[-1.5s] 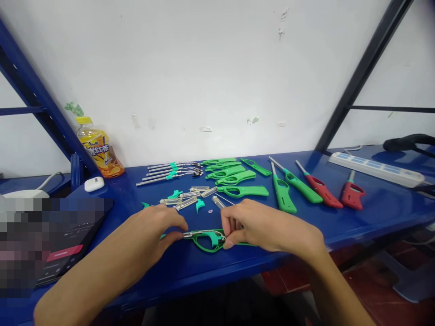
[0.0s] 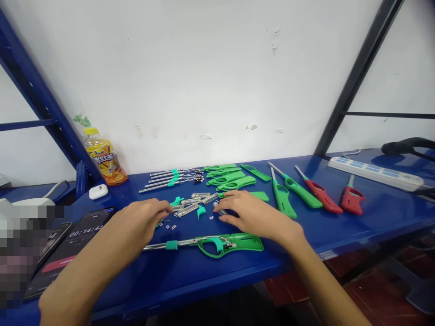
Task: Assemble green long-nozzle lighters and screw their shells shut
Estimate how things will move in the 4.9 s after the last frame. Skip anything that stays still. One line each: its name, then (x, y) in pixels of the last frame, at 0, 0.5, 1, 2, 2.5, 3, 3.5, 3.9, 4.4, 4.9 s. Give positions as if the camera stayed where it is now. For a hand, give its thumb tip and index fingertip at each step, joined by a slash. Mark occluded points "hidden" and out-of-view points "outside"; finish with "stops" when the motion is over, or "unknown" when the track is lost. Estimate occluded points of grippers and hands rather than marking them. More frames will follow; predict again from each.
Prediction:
clear lighter gas tank: (219, 208) (220, 206) (219, 210) (210, 211) (210, 211) (209, 211) (211, 209) (213, 207) (227, 214) (225, 220)
left hand: (167, 213)/(173, 215) (170, 223)/(171, 225) (172, 224)/(175, 232) (194, 211)/(198, 215) (194, 209)/(199, 210) (188, 206)/(195, 211) (180, 214)/(192, 229) (194, 206)/(198, 205) (194, 236)/(203, 238) (191, 234)/(198, 248)
right hand: (220, 217)/(215, 214) (229, 207)/(223, 212) (230, 208)/(228, 216) (213, 215)/(221, 217) (210, 217)/(219, 218) (208, 218)/(224, 219) (216, 220)/(230, 220) (226, 214)/(216, 225) (233, 238)/(227, 235) (232, 229)/(234, 244)

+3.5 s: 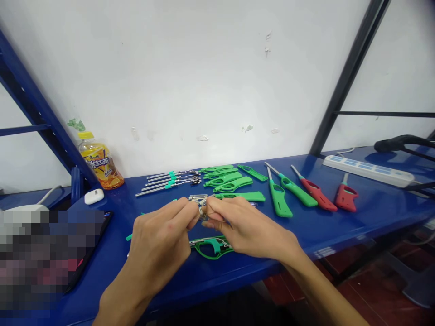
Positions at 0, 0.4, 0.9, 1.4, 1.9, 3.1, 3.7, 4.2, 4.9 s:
clear lighter gas tank: (205, 212) (207, 210) (223, 215) (221, 221) (229, 226) (231, 219) (234, 215) (231, 219) (230, 221)
left hand: (175, 217)/(188, 232) (189, 209)/(193, 208) (191, 239)/(200, 240) (187, 237)/(195, 251) (184, 239)/(197, 249) (208, 234)/(207, 240) (211, 223)/(215, 227) stops
right hand: (212, 222)/(225, 222) (222, 216)/(211, 227) (229, 240)/(223, 236) (228, 231)/(231, 245) (236, 234)/(225, 237) (224, 233)/(221, 235) (244, 221)/(227, 232) (244, 227)/(242, 245) (240, 227)/(241, 249)

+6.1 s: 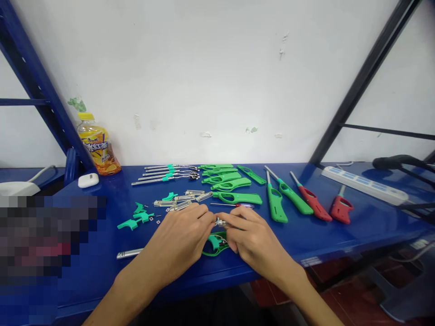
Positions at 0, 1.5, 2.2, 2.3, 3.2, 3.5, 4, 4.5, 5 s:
green long-nozzle lighter body: (215, 243) (218, 241) (220, 239) (220, 240) (223, 236) (218, 234) stops
clear lighter gas tank: (224, 223) (228, 220) (229, 222) (229, 222) (244, 225) (242, 226) (237, 230) stops
left hand: (209, 223)/(210, 231) (212, 219)/(213, 226) (213, 222)/(214, 227) (213, 221)/(214, 227) (217, 247)/(216, 232) (208, 240)/(213, 229) (201, 237)/(209, 234) (205, 240)/(215, 242) (206, 239)/(216, 241)
right hand: (231, 229)/(234, 250) (234, 225)/(240, 245) (236, 226)/(239, 247) (236, 226)/(239, 247) (238, 228)/(232, 222) (238, 229)/(229, 224) (236, 231)/(226, 229) stops

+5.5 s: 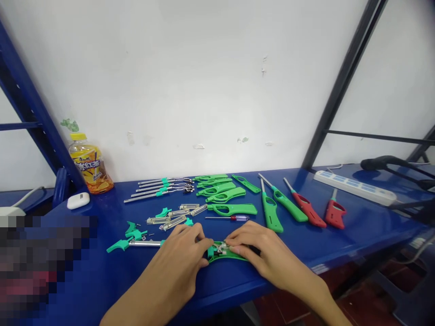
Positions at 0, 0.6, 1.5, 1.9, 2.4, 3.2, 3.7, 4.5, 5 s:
green lighter shell cover: (246, 184) (246, 184) (255, 164) (251, 196) (220, 242) (221, 251) (219, 252) (224, 253) (225, 253)
left hand: (199, 255)/(213, 253) (198, 256)/(218, 252) (203, 250)/(223, 238) (186, 229)/(205, 224) (190, 238)/(201, 239) (187, 249)/(197, 251) (186, 248)/(197, 253) (191, 249)/(201, 252) (193, 250)/(203, 251)
right hand: (231, 245)/(224, 248) (231, 246)/(229, 240) (252, 175)/(253, 169) (246, 207)/(246, 197) (219, 254)/(213, 238) (220, 266)/(213, 245) (220, 263)/(212, 243) (226, 256)/(215, 251) (228, 256)/(217, 245)

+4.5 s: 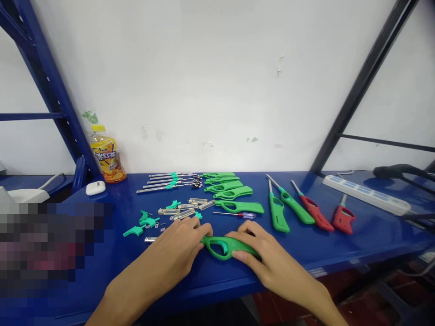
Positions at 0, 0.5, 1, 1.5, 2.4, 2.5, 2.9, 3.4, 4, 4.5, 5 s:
green long-nozzle lighter body: (224, 249) (225, 249) (226, 251) (227, 251) (233, 247) (233, 248) (232, 247) (239, 248) (243, 252) (257, 255) (266, 221)
green lighter shell cover: (232, 246) (234, 246) (235, 247) (237, 249) (244, 249) (245, 250) (243, 249) (250, 250) (254, 254) (273, 257) (280, 235)
left hand: (201, 240)/(209, 245) (202, 241)/(211, 244) (202, 243)/(206, 249) (203, 242)/(205, 254) (205, 226)/(206, 233) (206, 231)/(208, 228) (200, 236)/(203, 232) (210, 234)/(209, 239) (214, 238)/(209, 254) (224, 239)/(229, 239) (200, 217)/(219, 219)
right hand: (234, 250)/(223, 244) (236, 250)/(225, 239) (237, 252)/(226, 237) (237, 254)/(226, 235) (243, 258)/(237, 240) (243, 258)/(238, 239) (244, 259)/(238, 240) (249, 261)/(237, 236) (252, 265)/(238, 237) (291, 270)/(253, 241) (277, 252)/(271, 232)

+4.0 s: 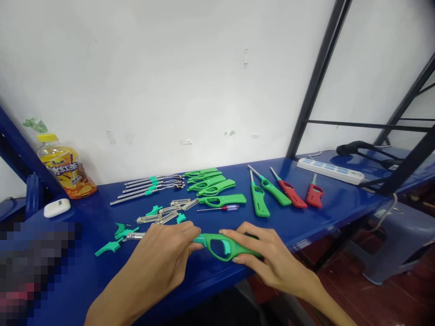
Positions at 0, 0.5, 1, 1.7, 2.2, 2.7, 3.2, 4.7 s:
green long-nozzle lighter body: (225, 246) (237, 247) (243, 212) (241, 215) (241, 212) (249, 204) (255, 201) (252, 202)
green lighter shell cover: (235, 246) (251, 245) (257, 223) (255, 232) (254, 230) (257, 223) (259, 209) (257, 209)
left hand: (196, 239)/(192, 255) (205, 238)/(211, 236) (176, 220)/(195, 219) (190, 226)/(205, 234) (189, 228)/(204, 233) (192, 235)/(198, 234) (193, 233)/(197, 242) (196, 244)/(204, 248)
right hand: (235, 257)/(221, 232) (268, 254)/(234, 233) (256, 240)/(250, 221) (246, 245)/(240, 235) (245, 242)/(241, 237) (243, 228)/(240, 222) (247, 209)/(245, 202) (234, 201)/(233, 201)

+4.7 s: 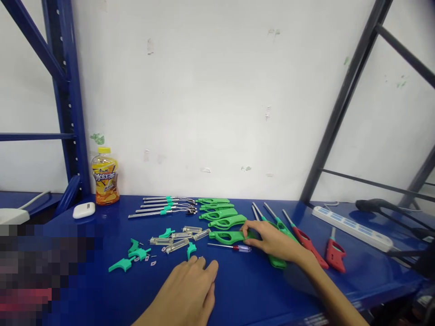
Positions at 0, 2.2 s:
green lighter half shell: (232, 236) (205, 308)
left hand: (207, 282)/(214, 291) (169, 220)/(169, 211)
right hand: (248, 240)/(246, 240) (225, 295)/(223, 289)

